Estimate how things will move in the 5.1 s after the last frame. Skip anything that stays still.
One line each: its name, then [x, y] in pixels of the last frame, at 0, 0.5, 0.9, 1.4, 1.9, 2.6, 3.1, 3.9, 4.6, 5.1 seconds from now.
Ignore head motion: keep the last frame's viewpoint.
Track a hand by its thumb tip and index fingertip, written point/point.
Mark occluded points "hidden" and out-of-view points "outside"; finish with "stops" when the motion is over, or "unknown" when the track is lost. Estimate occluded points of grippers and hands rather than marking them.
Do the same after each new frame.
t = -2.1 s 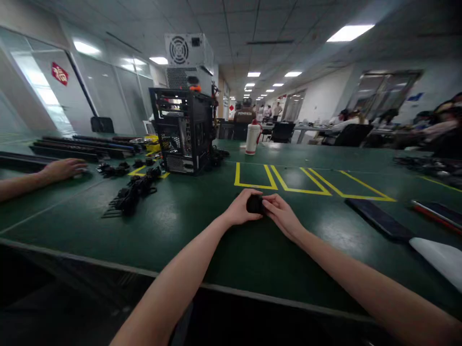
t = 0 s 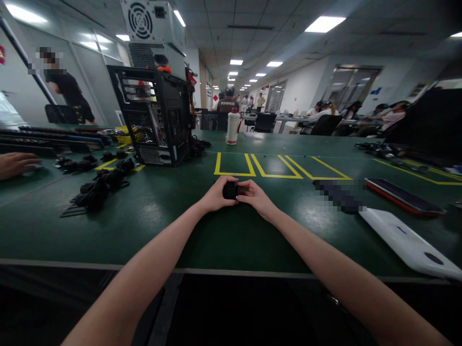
small round black device: [230, 190] [229, 190] [230, 190] [230, 189] [230, 190] [231, 190] [231, 190] [234, 190] [236, 193] [239, 201]
left hand: [236, 203]/[237, 181] [236, 202]/[237, 181] [236, 202]/[237, 181] [236, 202]/[237, 180] [236, 202]/[237, 181] [236, 202]/[237, 180] [237, 201]/[237, 180] [235, 191]/[232, 179] [240, 203]/[239, 186] [241, 211]/[246, 194]
right hand: [238, 197]/[239, 187] [237, 196]/[238, 185] [236, 195]/[238, 185] [237, 196]/[238, 184] [237, 191]/[237, 183] [237, 195]/[238, 184] [238, 195]/[240, 183] [240, 200]/[241, 187] [245, 204]/[242, 189] [247, 209]/[241, 192]

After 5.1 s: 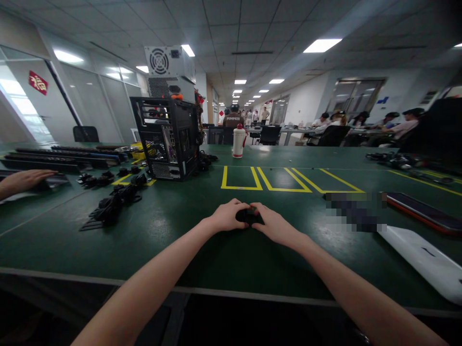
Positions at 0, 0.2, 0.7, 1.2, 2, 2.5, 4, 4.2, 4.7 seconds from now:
small round black device: [246, 216] [255, 229] [269, 273] [206, 282] [128, 256] [93, 244] [240, 203] stops
left hand: [248, 227]/[253, 209] [260, 248]/[264, 226] [285, 305]/[293, 271] [212, 290]/[225, 273] unknown
right hand: [254, 225]/[248, 207] [262, 238]/[255, 215] [280, 281]/[275, 243] [285, 273]/[279, 251] [305, 276]/[297, 262] [301, 273]/[290, 261] [246, 210]/[245, 199] [248, 207]/[246, 199] [251, 206]/[249, 199]

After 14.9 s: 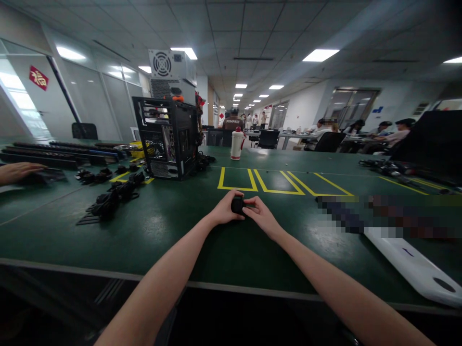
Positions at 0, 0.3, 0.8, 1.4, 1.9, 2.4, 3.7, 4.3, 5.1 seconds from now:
left hand: [244, 220]/[244, 197] [244, 220]/[244, 196] [244, 219]/[244, 196] [245, 214]/[245, 193] [242, 211]/[246, 193] [234, 211]/[242, 196] [240, 219]/[242, 197] [241, 219]/[242, 197] [239, 223]/[241, 200]

